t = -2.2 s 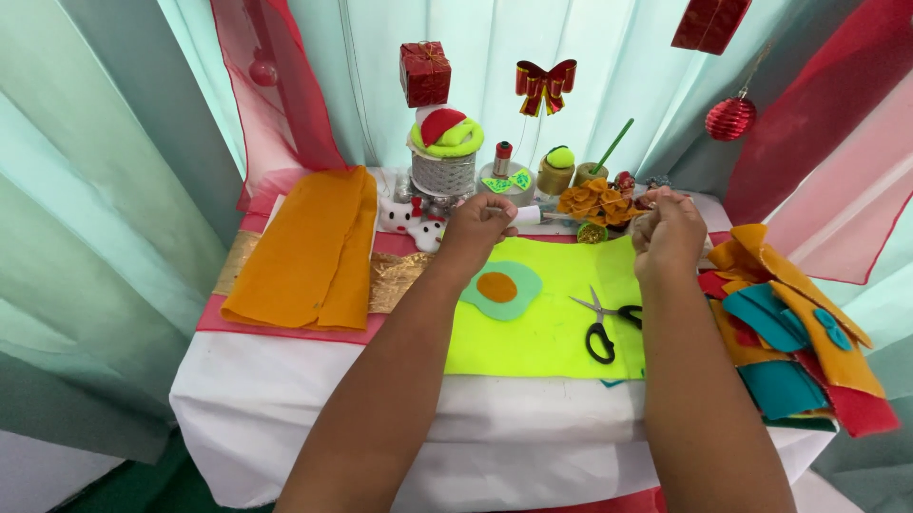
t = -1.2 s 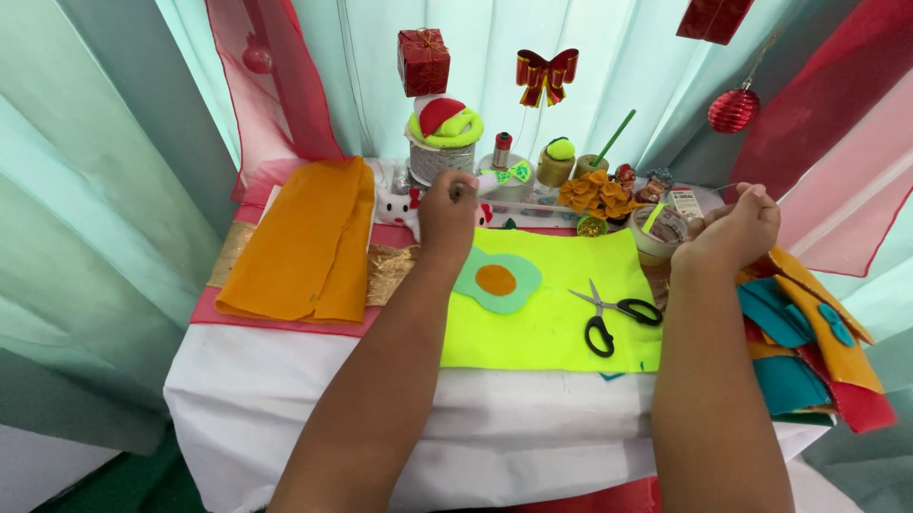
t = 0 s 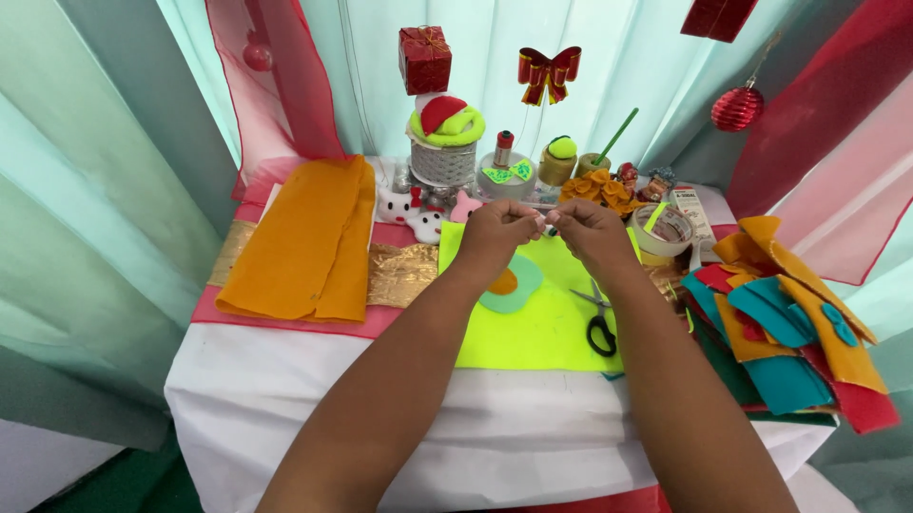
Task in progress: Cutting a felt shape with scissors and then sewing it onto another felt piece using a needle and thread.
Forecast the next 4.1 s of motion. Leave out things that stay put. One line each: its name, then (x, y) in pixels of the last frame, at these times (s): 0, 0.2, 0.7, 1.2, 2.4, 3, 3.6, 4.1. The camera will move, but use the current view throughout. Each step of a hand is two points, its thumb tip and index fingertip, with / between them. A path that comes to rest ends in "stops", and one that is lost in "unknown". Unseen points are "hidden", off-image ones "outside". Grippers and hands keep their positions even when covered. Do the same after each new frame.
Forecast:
black-handled scissors: (601, 313) (601, 313) (601, 313) (601, 313) (605, 321) (614, 292) (608, 281) (610, 283)
strand of white thread: hidden hidden (580, 213) (560, 207) hidden hidden (592, 250) (593, 250)
left hand: (541, 221)/(539, 217) (537, 222)/(538, 217) (534, 227)/(536, 221) (524, 219)/(523, 216) (568, 237)/(565, 229) (580, 253)/(579, 243) (584, 261)/(586, 256) (583, 260)/(584, 255)
right hand: (554, 213)/(550, 219) (565, 206)/(563, 215) (617, 191)/(617, 200) (600, 193)/(601, 201) (600, 304)/(606, 310) (611, 286)/(608, 274) (605, 281)/(606, 274) (602, 284)/(608, 280)

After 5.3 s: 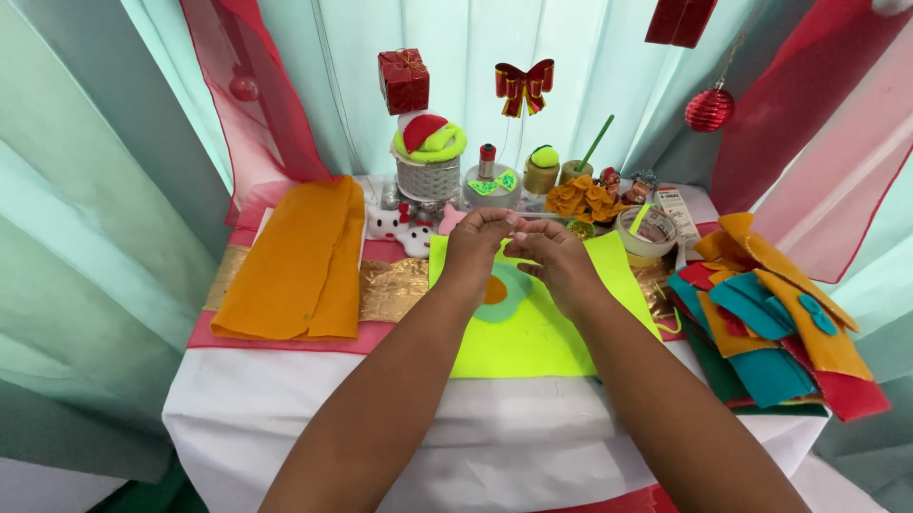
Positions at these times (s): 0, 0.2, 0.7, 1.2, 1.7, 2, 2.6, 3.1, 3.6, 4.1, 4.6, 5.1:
sewing needle: hidden hidden hidden (504, 212) (517, 216) (522, 219) (524, 224) (524, 226) hidden hidden hidden hidden
left hand: (517, 217)/(511, 215) (521, 218)/(515, 214) (523, 222)/(520, 216) (502, 209)/(502, 205) (508, 211)/(506, 210) (511, 212)/(511, 211) (519, 216)/(514, 218) (523, 223)/(517, 220) (528, 232)/(524, 230) (531, 239)/(531, 231) stops
right hand: (519, 236)/(518, 230) (510, 239)/(514, 238) (526, 232)/(527, 239) (542, 219)/(539, 224) (535, 225)/(534, 222) (537, 229)/(535, 227) (537, 233)/(539, 237) stops

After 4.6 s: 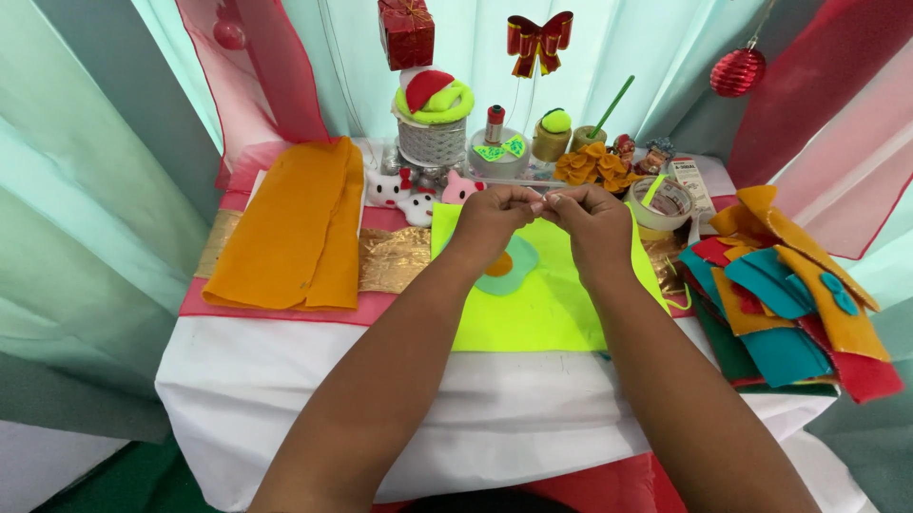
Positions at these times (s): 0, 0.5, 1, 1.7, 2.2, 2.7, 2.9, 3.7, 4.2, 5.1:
sewing needle: hidden hidden (541, 205) (541, 205) (541, 206) (542, 206) (541, 207) (545, 209) (547, 211) (513, 202)
left hand: (540, 208)/(540, 199) (541, 208)/(539, 199) (540, 208)/(539, 203) (540, 207)/(540, 203) (540, 209)/(541, 203) (541, 209)/(541, 202) (541, 209)/(541, 203) (541, 206)/(542, 201) (541, 216)/(545, 213) (513, 200)/(512, 217)
right hand: (554, 199)/(552, 200) (556, 199)/(553, 202) (555, 200)/(554, 204) (553, 200)/(552, 204) (554, 201)/(551, 204) (554, 200)/(551, 201) (554, 200)/(551, 201) (548, 204)/(550, 198) (566, 190)/(564, 195) (791, 238)/(796, 249)

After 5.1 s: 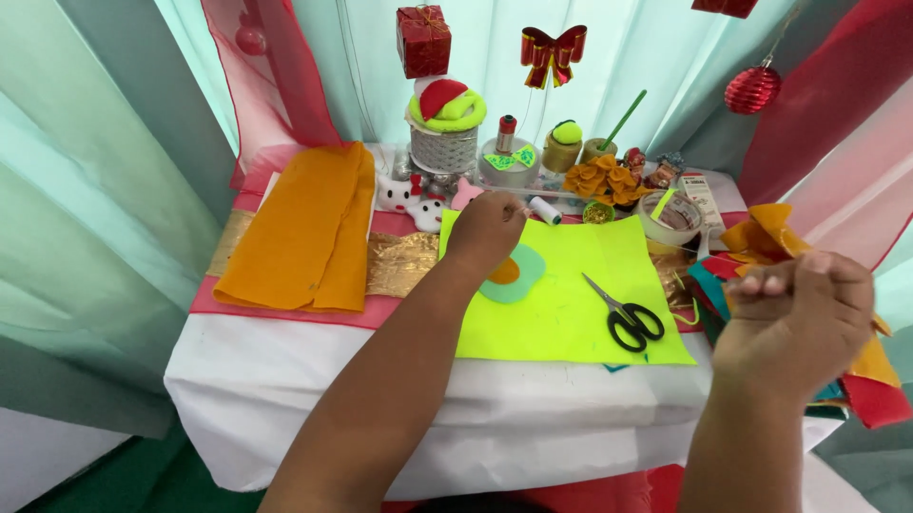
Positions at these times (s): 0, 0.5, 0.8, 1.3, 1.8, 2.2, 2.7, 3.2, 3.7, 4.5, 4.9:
strand of white thread: (671, 237) (717, 286) (764, 294) hidden hidden hidden hidden hidden hidden hidden hidden
left hand: (524, 208)/(523, 225) (518, 214)/(519, 225) (522, 215)/(522, 219) (527, 206)/(528, 199) (535, 207)/(534, 203) (553, 211)/(562, 191) (547, 208)/(555, 193) (568, 230)/(570, 229) (580, 312)/(583, 303) (566, 209)/(568, 190) (558, 207)/(565, 214)
right hand: (805, 255)/(809, 266) outside/(892, 350) unknown

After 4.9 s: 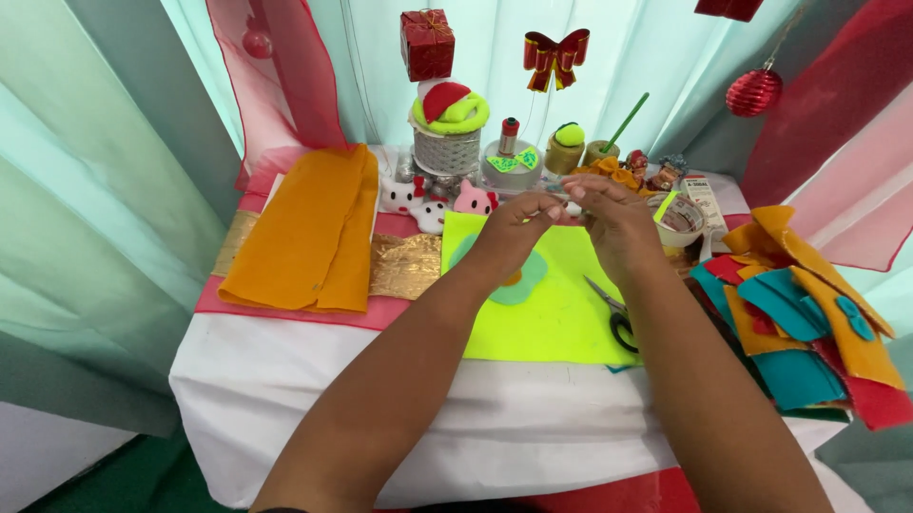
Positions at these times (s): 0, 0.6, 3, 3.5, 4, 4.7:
strand of white thread: hidden (601, 209) (753, 269) (756, 277) (792, 345) hidden
left hand: (559, 210)/(566, 216) (560, 221)/(564, 218) (552, 232)/(556, 227) (539, 220)/(540, 216) (522, 215)/(539, 198) (624, 252)/(639, 265)
right hand: (571, 188)/(569, 186) (678, 183)/(673, 181) unknown

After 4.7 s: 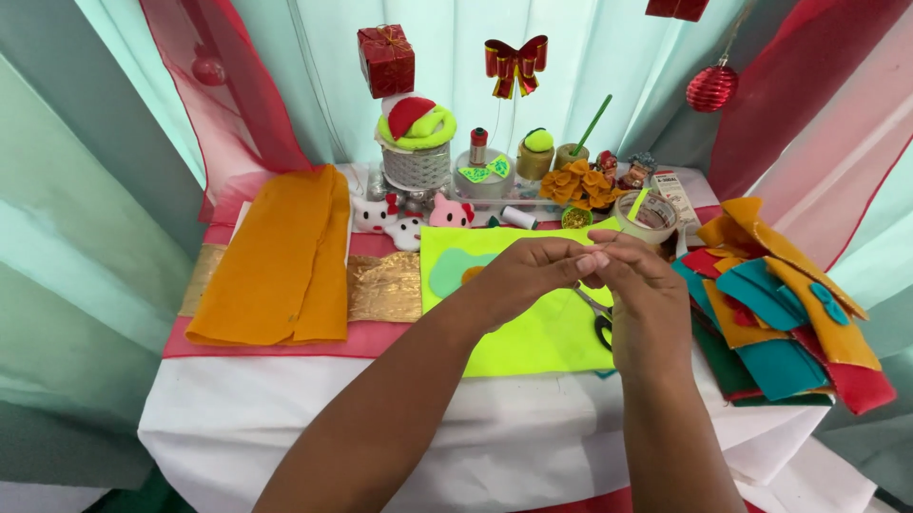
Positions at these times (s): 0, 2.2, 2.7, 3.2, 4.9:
strand of white thread: hidden (761, 375) (588, 272) hidden (507, 315)
left hand: (591, 257)/(607, 269) (515, 233)/(520, 235) (563, 250)/(568, 262) (572, 250)/(581, 262) (528, 242)/(533, 251)

